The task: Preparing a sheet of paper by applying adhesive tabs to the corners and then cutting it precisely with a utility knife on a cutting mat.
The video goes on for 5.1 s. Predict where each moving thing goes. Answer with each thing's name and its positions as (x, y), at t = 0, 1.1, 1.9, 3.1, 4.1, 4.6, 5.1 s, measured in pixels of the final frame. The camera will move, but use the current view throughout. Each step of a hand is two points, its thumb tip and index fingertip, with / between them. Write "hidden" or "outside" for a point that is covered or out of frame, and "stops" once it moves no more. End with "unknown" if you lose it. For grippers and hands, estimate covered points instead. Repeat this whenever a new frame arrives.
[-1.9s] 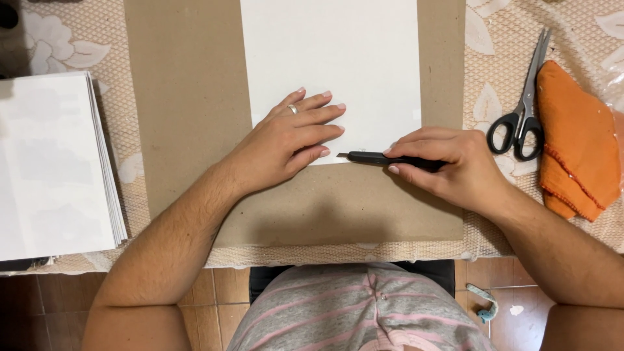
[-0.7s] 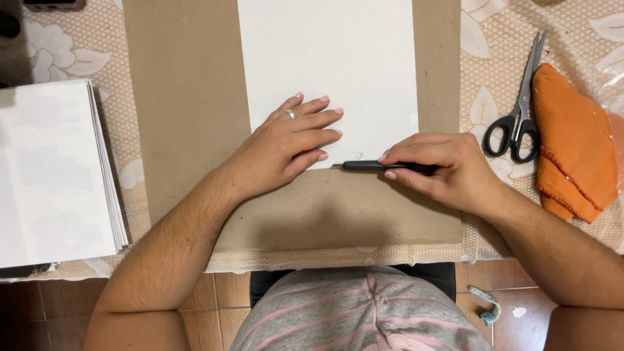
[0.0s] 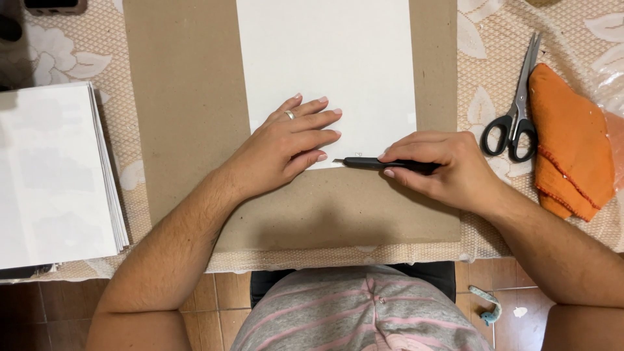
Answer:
white paper sheet with adhesive tabs: (327, 70) (327, 70) (327, 70) (327, 64) (336, 60) (340, 61) (301, 82)
black and red utility knife: (394, 165) (398, 119) stops
left hand: (323, 153)/(338, 137) (326, 158)/(341, 136) (326, 157)/(339, 136) (323, 160)/(332, 148) (328, 160)/(335, 146) (327, 162)/(334, 148) (269, 180)/(276, 178)
right hand: (385, 174)/(382, 160) (343, 166)/(346, 163) (339, 168)/(339, 166) (349, 181)/(343, 172) (344, 172)/(333, 170) (338, 167)/(339, 160) (398, 114)/(394, 95)

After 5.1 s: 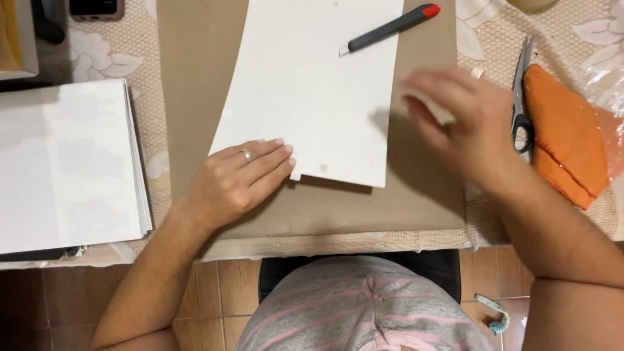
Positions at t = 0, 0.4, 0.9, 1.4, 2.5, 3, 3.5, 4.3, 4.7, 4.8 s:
white paper sheet with adhesive tabs: (314, 78) (289, 106) (312, 143) (343, 85) (314, 85) stops
black and red utility knife: (391, 28) (374, 61) (463, 23) (492, 27) (438, 67) (432, 65) (428, 65) (439, 66) (443, 79) (443, 78)
left hand: (285, 165)/(291, 163) (248, 194)/(252, 194) (261, 236)/(262, 237) (229, 102)/(235, 85) (321, 155)/(303, 148) (379, 149)/(386, 108) stops
right hand: (402, 106)/(398, 88) (384, 64)/(374, 46) (425, 48)/(429, 32) (457, 44)/(467, 30) (435, 75)/(430, 43) (429, 60)/(423, 58) (426, 64)/(421, 58) (450, 67)/(431, 53) (451, 87)/(422, 87) (453, 87)/(422, 86)

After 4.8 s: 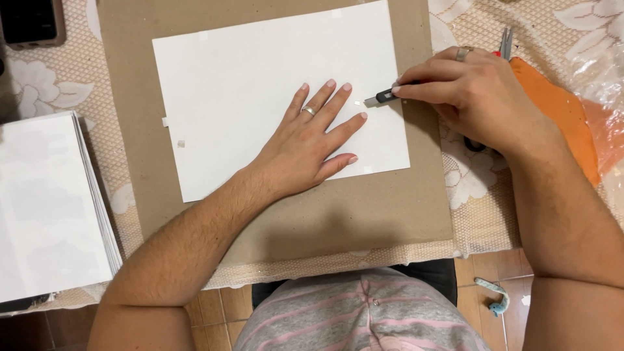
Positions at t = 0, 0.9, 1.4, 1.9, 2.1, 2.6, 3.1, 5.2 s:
black and red utility knife: (416, 84) (406, 89) (410, 86) (406, 87) (407, 87) (407, 88) (415, 86) outside
right hand: (430, 90)/(396, 93) (423, 95)/(388, 93) (422, 90)/(393, 94) (412, 94)/(386, 95) (413, 93)/(387, 89) (417, 94)/(387, 97) (386, 105)/(386, 77) outside

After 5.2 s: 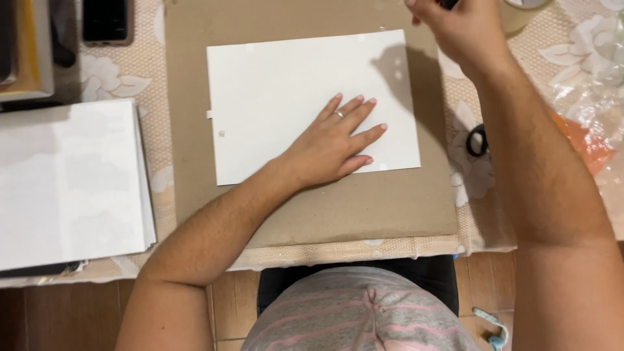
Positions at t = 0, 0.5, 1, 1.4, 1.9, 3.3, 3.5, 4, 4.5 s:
black and red utility knife: (449, 4) (268, 113) (262, 114) (259, 116) (271, 100) (473, 7) (473, 19) (375, 138) (331, 154)
left hand: (371, 161)/(385, 127) (249, 177)/(229, 154) (222, 153)/(218, 132) (219, 136)/(221, 129) (216, 129)/(215, 130) outside (370, 6)/(372, 0) (272, 171)/(300, 108) (289, 145)/(301, 104)
right hand: (408, 3)/(412, 21) (260, 122)/(255, 117) (255, 123)/(251, 120) (252, 119)/(252, 114) (266, 103)/(264, 97) (481, 21)/(474, 17) (476, 28)/(474, 21) (370, 145)/(356, 128) (327, 156)/(313, 145)

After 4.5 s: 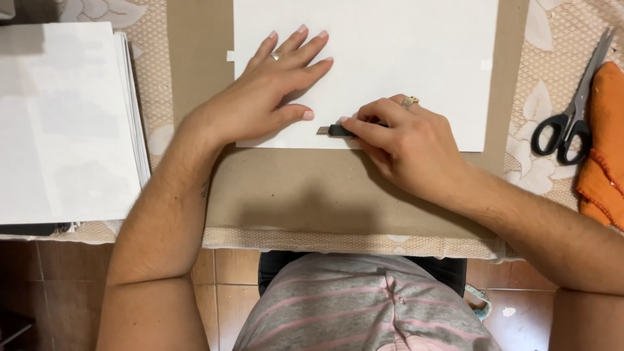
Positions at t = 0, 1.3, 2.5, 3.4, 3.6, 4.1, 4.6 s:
black and red utility knife: (363, 132) (343, 136) (347, 136) (349, 135) (346, 139) (346, 139) (364, 103)
left hand: (311, 114)/(333, 62) (283, 144)/(327, 94) (284, 145)/(327, 92) (281, 143)/(327, 93) (282, 143)/(327, 93) (283, 143)/(328, 92) (273, 139)/(279, 133)
right hand: (357, 133)/(343, 118) (332, 139)/(315, 126) (333, 139)/(314, 125) (332, 138)/(315, 126) (332, 143)/(314, 130) (332, 143)/(313, 130) (350, 108)/(338, 81)

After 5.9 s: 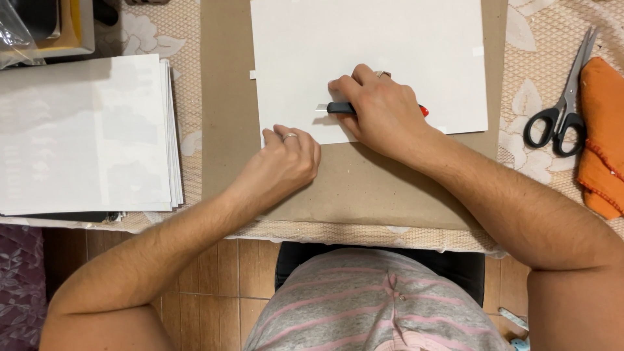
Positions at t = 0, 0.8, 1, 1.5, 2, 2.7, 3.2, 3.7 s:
left hand: (296, 150)/(294, 139) (284, 148)/(292, 133) (288, 145)/(291, 136) (296, 153)/(292, 138) (290, 157)/(286, 146) (282, 149)/(282, 140) (282, 149)/(287, 146) (287, 161)/(290, 155)

